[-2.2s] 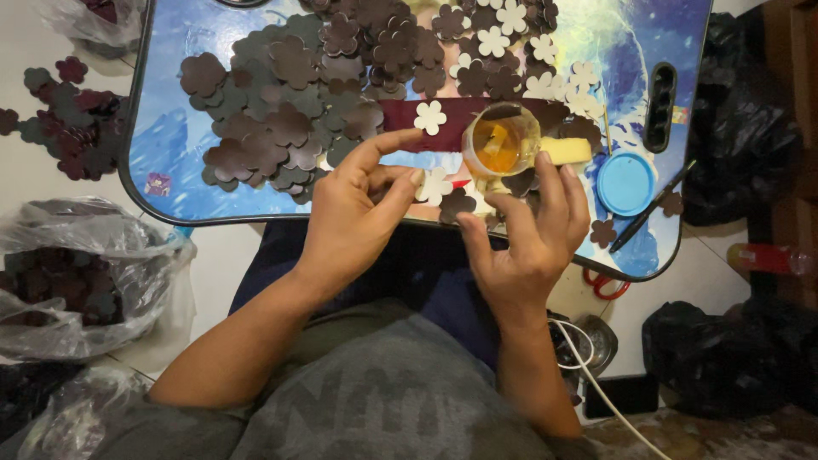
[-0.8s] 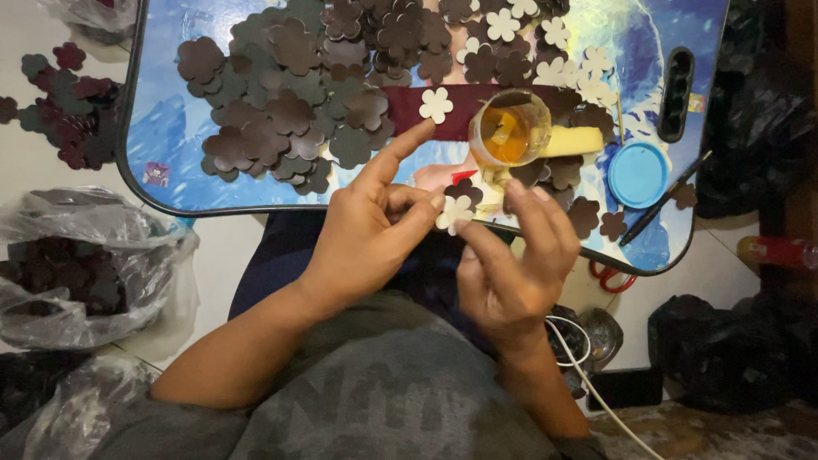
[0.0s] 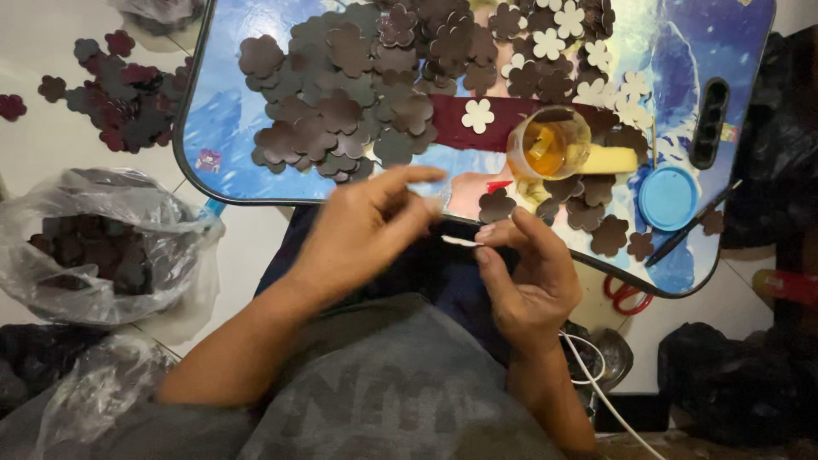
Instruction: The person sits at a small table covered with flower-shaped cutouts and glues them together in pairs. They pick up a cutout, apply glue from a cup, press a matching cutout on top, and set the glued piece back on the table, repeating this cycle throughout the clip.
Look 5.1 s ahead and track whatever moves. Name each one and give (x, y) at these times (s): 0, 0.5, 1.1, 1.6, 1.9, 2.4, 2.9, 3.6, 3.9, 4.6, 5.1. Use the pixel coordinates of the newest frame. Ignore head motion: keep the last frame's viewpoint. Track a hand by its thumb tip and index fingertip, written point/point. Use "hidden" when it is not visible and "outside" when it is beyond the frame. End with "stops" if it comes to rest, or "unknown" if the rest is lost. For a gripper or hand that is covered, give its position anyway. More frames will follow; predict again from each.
white-backed brown flower cutout: (461, 241) (469, 230) (470, 229) (472, 226) (481, 238) (479, 250) (464, 258) (461, 254) (458, 251) stops
dark brown flower cutout: hidden hidden hidden hidden (425, 181) (466, 239) (462, 255) (459, 249) (457, 249) stops
left hand: (427, 208)/(434, 173) (323, 148)/(299, 116) (329, 151)/(327, 134) (316, 105)/(308, 72) (408, 180)/(426, 157) (444, 233)/(469, 221) (441, 245)/(472, 231) (421, 238)/(442, 186) (421, 237)/(440, 187) (447, 246)/(433, 175) (444, 252)/(430, 170)
right hand: (481, 253)/(521, 209) (488, 243)/(526, 203) (489, 246)/(532, 203) (490, 245)/(534, 201) (505, 249)/(549, 200) (503, 253)/(543, 192) (490, 254)/(521, 194) (485, 250)/(524, 193) (480, 249)/(522, 191) (487, 249)/(536, 191) (469, 256)/(517, 190)

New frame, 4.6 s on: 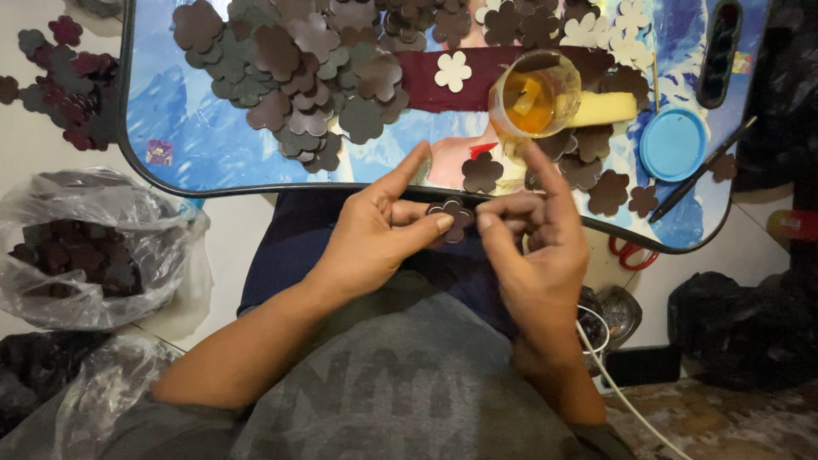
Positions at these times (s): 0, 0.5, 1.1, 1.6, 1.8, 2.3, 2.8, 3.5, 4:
white-backed brown flower cutout: (450, 220) (448, 221) (457, 221) (457, 221) (453, 157) hidden hidden hidden hidden
dark brown flower cutout: (450, 218) (448, 220) (457, 219) (457, 219) (453, 157) hidden hidden hidden hidden
white-backed brown flower cutout: (452, 70) (452, 70) (452, 70) (452, 70) (452, 70) (452, 70) (457, 73) (451, 114) (474, 193)
left hand: (442, 219)/(421, 145) (439, 225)/(418, 139) (442, 230)/(423, 144) (452, 235)/(433, 134) (435, 173)/(413, 53) (446, 75)/(453, 50) (449, 102)/(448, 83) (423, 120)/(423, 87) (445, 199)/(421, 101)
right hand: (484, 218)/(532, 151) (466, 227)/(511, 153) (476, 224)/(518, 152) (472, 223)/(523, 147) (500, 221)/(564, 144) (500, 154)/(536, 119) (489, 127)/(524, 110) (476, 170)/(522, 145) (489, 233)/(485, 208)

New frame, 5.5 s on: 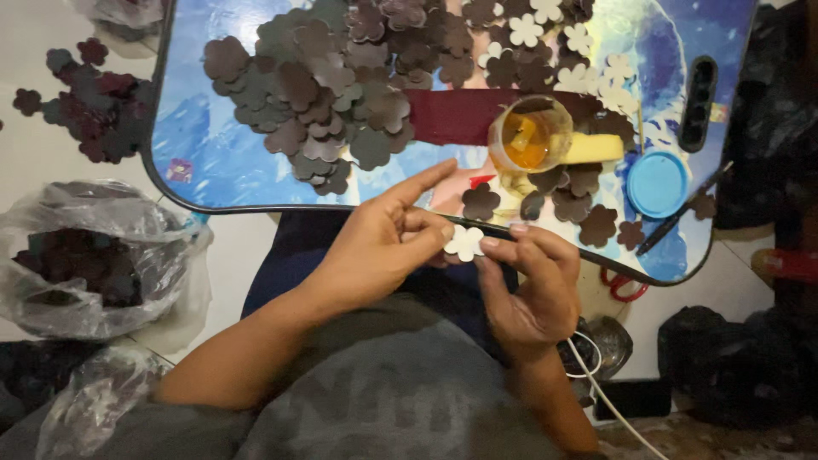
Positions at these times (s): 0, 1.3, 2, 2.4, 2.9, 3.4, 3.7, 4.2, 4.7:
white-backed brown flower cutout: (465, 243) (466, 226) (486, 225) (479, 225) (475, 224) (483, 231) (487, 240) (489, 250) (468, 249)
dark brown flower cutout: hidden hidden hidden hidden hidden (423, 207) (444, 218) (463, 233) (466, 247)
brown flower cutout: hidden hidden hidden (419, 190) (435, 197) (436, 188) stops
left hand: (450, 231)/(453, 163) (324, 109)/(291, 68) (413, 183)/(411, 169) (408, 214)/(405, 204) (410, 213)/(410, 204) (415, 189)/(425, 189) (433, 218)/(432, 170) (447, 237)/(461, 187) (444, 242)/(459, 189)
right hand: (480, 251)/(516, 234) (482, 240)/(528, 210) (503, 240)/(566, 209) (492, 241)/(551, 209) (490, 241)/(545, 209) (499, 249)/(566, 207) (508, 250)/(569, 204) (513, 250)/(552, 197) (493, 247)/(533, 192)

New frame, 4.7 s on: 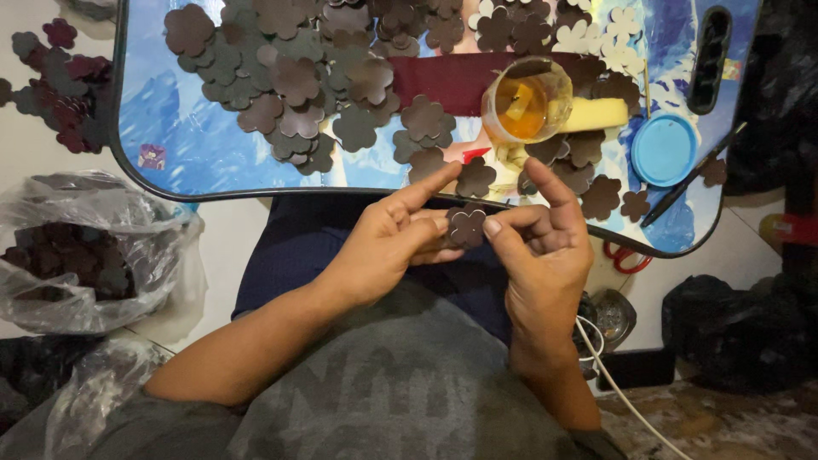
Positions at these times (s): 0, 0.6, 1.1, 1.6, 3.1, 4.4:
left hand: (442, 221)/(456, 165) (444, 222)/(447, 162) (444, 217)/(437, 151) (447, 222)/(436, 153) (431, 198)/(432, 154) (404, 9)/outside
right hand: (492, 224)/(532, 165) (484, 223)/(531, 164) (513, 217)/(563, 165) (477, 227)/(524, 164) (478, 222)/(521, 158) (517, 218)/(572, 158)

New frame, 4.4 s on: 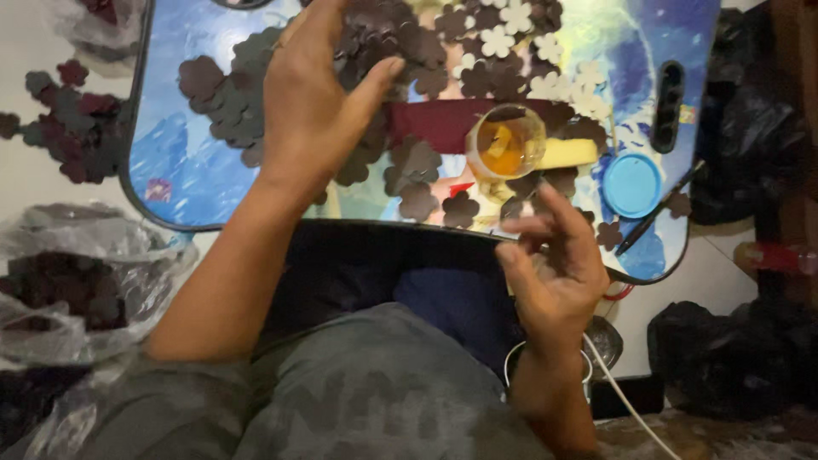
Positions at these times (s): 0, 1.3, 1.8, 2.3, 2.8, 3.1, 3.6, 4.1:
white-backed brown flower cutout: hidden hidden (443, 103) (440, 191) (457, 231) (456, 238) (454, 254) (470, 259)
left hand: (395, 58)/outside (458, 93)/(457, 70) (424, 103)/(414, 102) (417, 194)/(404, 128) (435, 237)/(437, 163) (436, 244)/(436, 166) (432, 247)/(436, 177) (404, 229)/(403, 213)
right hand: (503, 245)/(552, 190) (463, 172)/(496, 150) (466, 209)/(509, 183) (485, 271)/(489, 242) (480, 253)/(466, 229) (480, 252)/(468, 231) (496, 250)/(517, 225) (493, 273)/(541, 229)

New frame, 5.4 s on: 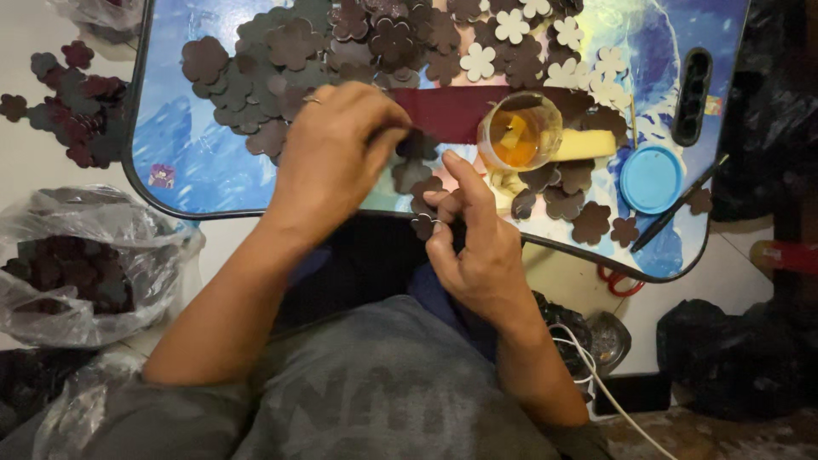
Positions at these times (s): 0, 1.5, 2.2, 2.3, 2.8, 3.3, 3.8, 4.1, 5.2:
white-backed brown flower cutout: (426, 225) (431, 231) (430, 232) (432, 230) (446, 241) (440, 238) (438, 238) (435, 236) (460, 234)
dark brown flower cutout: hidden hidden hidden hidden hidden hidden hidden (385, 136) (441, 220)
left hand: (400, 135)/(399, 125) (404, 190)/(407, 176) (299, 93)/(288, 86) (337, 118)/(326, 103) (422, 214)/(420, 196) (419, 209)/(416, 194) (428, 196)/(432, 182) (368, 133)/(388, 120) (420, 226)/(441, 196)
right hand: (439, 225)/(455, 157) (445, 224)/(465, 150) (442, 229)/(467, 153) (448, 230)/(476, 150) (461, 245)/(498, 175) (454, 238)/(479, 173) (451, 238)/(478, 170) (450, 238)/(491, 166) (484, 241)/(546, 170)

